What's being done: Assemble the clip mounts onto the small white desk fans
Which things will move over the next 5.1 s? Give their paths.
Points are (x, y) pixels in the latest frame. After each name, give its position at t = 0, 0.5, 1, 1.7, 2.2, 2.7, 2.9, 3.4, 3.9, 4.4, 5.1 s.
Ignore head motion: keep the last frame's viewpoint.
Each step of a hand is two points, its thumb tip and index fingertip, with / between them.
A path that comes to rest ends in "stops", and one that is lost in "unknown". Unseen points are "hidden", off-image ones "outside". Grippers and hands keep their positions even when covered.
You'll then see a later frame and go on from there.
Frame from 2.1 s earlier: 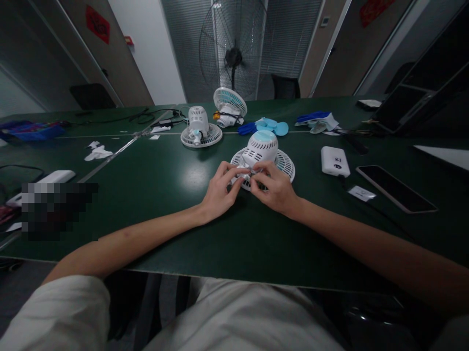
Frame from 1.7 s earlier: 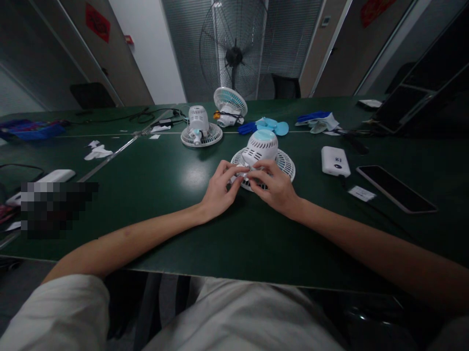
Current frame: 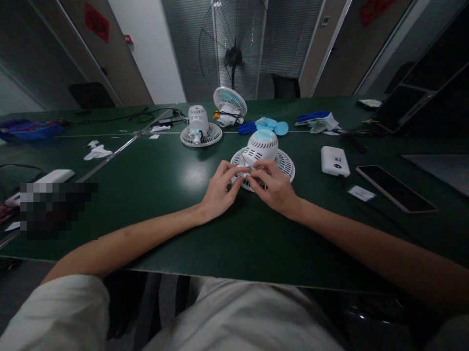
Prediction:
white desk fan with blue cap: (262, 158) (263, 158) (263, 158) (257, 146) (255, 145) (258, 149) (259, 153) (261, 157) (261, 157) (261, 158) (159, 168)
left hand: (244, 178)/(249, 171) (242, 176)/(247, 169) (243, 178)/(248, 170) (242, 176)/(245, 163) (242, 175)/(242, 164) (243, 177)/(243, 170) (243, 177)/(243, 170) (244, 179)/(244, 172) (244, 179)/(244, 173) (245, 184)/(252, 170) (141, 186)/(143, 175)

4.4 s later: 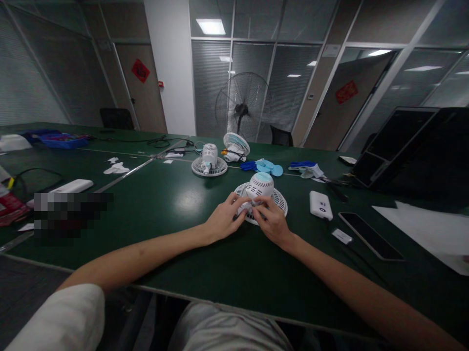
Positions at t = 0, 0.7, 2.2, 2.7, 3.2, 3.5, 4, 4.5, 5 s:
white desk fan with blue cap: (261, 194) (181, 191) (162, 164) stops
white desk fan without cap: (210, 160) (210, 160) (211, 160) (211, 160) (212, 169) (235, 189) (241, 190) stops
light blue thumb screw: hidden hidden hidden hidden (241, 195) (241, 195) (241, 195) (255, 209) (247, 201)
white plastic clip mount: hidden hidden hidden hidden hidden hidden (221, 219) (218, 216) (233, 209)
left hand: (247, 214)/(253, 202) (160, 204)/(162, 195) (209, 166)/(207, 163) (209, 162)/(205, 158) (211, 176)/(213, 175) (230, 199)/(232, 199) (231, 204)/(233, 195) (220, 223)/(225, 216) (224, 226)/(232, 224)
right hand: (255, 210)/(253, 211) (256, 212)/(251, 212) (253, 214)/(249, 215) (253, 214)/(249, 215) (251, 211)/(246, 204) (248, 215)/(246, 195) (257, 223)/(261, 212) (255, 214)/(249, 206) (248, 207)/(245, 198)

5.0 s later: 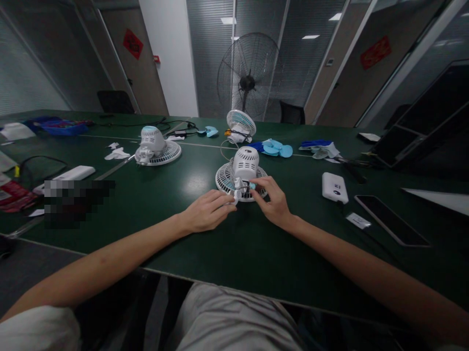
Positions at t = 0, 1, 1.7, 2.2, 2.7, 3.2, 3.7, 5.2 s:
light blue thumb screw: (252, 185) (252, 185) (250, 187) (244, 187) (235, 183) (232, 183) (239, 189) (241, 192)
left hand: (228, 212)/(236, 210) (231, 211)/(243, 206) (231, 202)/(238, 194) (236, 208)/(242, 199) (231, 195)/(231, 188) (231, 194)/(229, 188) (234, 202)/(228, 194) (233, 198)/(231, 204)
right hand: (254, 192)/(250, 182) (254, 190)/(250, 180) (252, 192)/(249, 182) (251, 195)/(243, 180) (251, 199)/(237, 184) (248, 203)/(233, 187) (246, 201)/(236, 182) (251, 198)/(242, 190)

